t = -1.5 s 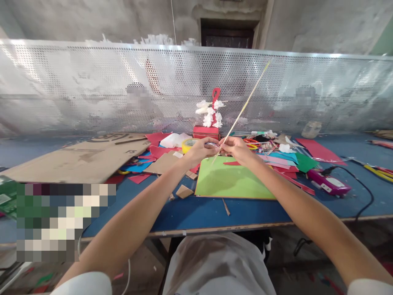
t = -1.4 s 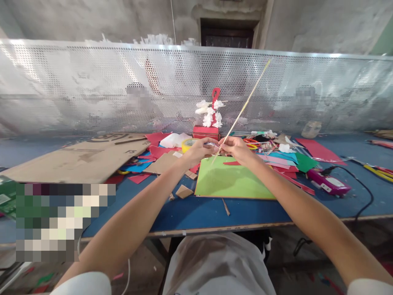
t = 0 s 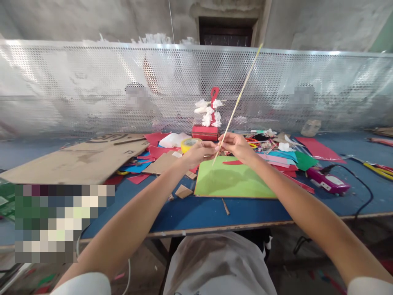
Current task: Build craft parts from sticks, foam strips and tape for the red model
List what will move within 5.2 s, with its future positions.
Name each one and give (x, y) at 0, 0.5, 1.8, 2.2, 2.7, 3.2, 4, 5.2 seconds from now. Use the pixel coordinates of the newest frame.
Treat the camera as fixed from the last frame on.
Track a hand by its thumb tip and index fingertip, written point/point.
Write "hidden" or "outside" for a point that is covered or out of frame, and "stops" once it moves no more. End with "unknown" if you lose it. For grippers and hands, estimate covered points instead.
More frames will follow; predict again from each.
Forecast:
long thin wooden stick: (237, 103) (255, 94) (261, 109) (257, 115) (260, 113) (263, 115) (275, 112) (270, 106)
right hand: (219, 145)/(220, 141) (219, 145)/(218, 140) (220, 142)/(222, 141) (220, 144)/(221, 143) (222, 141)/(223, 140) (224, 137)/(226, 138) (223, 139)/(224, 138) (222, 140)/(221, 143)

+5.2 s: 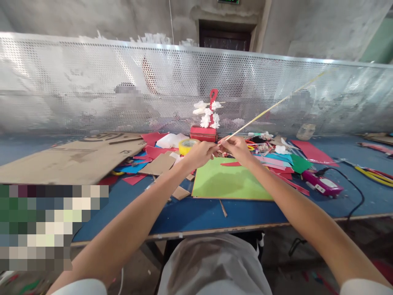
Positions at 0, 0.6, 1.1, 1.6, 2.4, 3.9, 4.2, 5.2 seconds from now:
long thin wooden stick: (268, 110) (263, 120) (267, 115) (265, 119) (253, 134) hidden (217, 116) (217, 114)
left hand: (217, 147)/(218, 155) (215, 147)/(214, 149) (211, 147)/(214, 153) (217, 148)/(211, 155) (208, 147)/(209, 150) (205, 152)/(205, 146) (206, 154)/(207, 149) (201, 155)/(205, 153)
right hand: (221, 141)/(219, 144) (228, 136)/(227, 138) (225, 137)/(225, 139) (218, 144)/(219, 146) (220, 141)/(222, 142) unknown

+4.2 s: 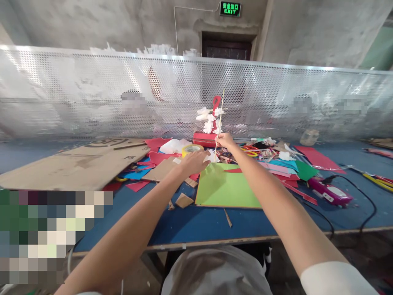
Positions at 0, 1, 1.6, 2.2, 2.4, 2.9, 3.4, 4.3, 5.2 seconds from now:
long thin wooden stick: (220, 122) (220, 121) (219, 111) (259, 123) (264, 132) (264, 157) stops
left hand: (209, 160)/(210, 155) (204, 161)/(209, 159) (206, 161)/(208, 159) (216, 154)/(217, 157) (217, 156)/(216, 157) (213, 158)/(214, 159) (219, 166)/(218, 168) unknown
right hand: (213, 139)/(215, 140) (211, 150)/(215, 149) (211, 140)/(213, 141) (223, 147)/(225, 148) (225, 150)/(224, 153) (224, 157)/(223, 160) (226, 168)/(226, 166) (250, 148)/(250, 151) (228, 167)/(224, 165)

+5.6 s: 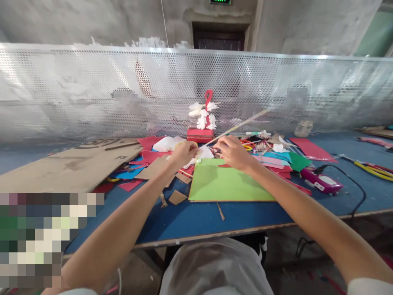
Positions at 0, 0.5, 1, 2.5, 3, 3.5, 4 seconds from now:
long thin wooden stick: (232, 129) (220, 107) (205, 127) (195, 138) (198, 140) (208, 138) (211, 140)
left hand: (198, 149)/(197, 153) (206, 155)/(202, 158) (207, 157)/(202, 161) (182, 134)/(181, 134) (190, 138)/(189, 137) (190, 136)/(190, 135) (185, 139)/(183, 139)
right hand: (220, 150)/(214, 149) (210, 133)/(207, 132) (202, 137)/(202, 140) (227, 145)/(223, 144) (226, 144)/(222, 146) (231, 142)/(227, 144) (231, 142)/(228, 144)

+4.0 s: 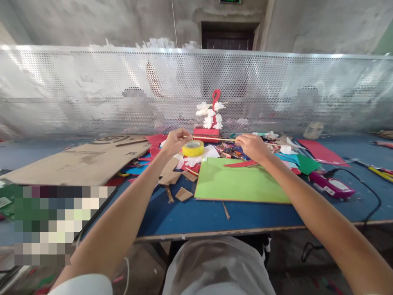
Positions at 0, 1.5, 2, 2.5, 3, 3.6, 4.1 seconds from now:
long thin wooden stick: (218, 139) (221, 170) stops
yellow tape roll: (193, 148) (210, 140) (223, 144) (222, 145) (220, 141) stops
left hand: (192, 138)/(190, 138) (207, 141)/(206, 140) (222, 154)/(223, 141) (220, 155)/(221, 145) (217, 146)/(216, 144) stops
right hand: (237, 142)/(235, 144) (220, 148)/(216, 148) (226, 140)/(225, 141) (225, 143)/(226, 143) (219, 156)/(220, 144) (221, 154)/(220, 146) (221, 152)/(222, 145)

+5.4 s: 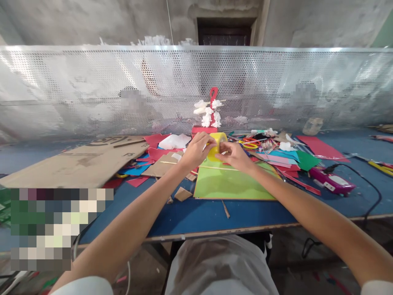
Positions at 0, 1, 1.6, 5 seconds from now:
yellow tape roll: (217, 146) (212, 154) (215, 138) hidden
left hand: (213, 143)/(215, 145) (208, 141)/(210, 143) (214, 122)/(219, 120) unknown
right hand: (214, 156)/(218, 155) (212, 159)/(210, 149) (213, 132)/(214, 135) (243, 145)/(243, 139)

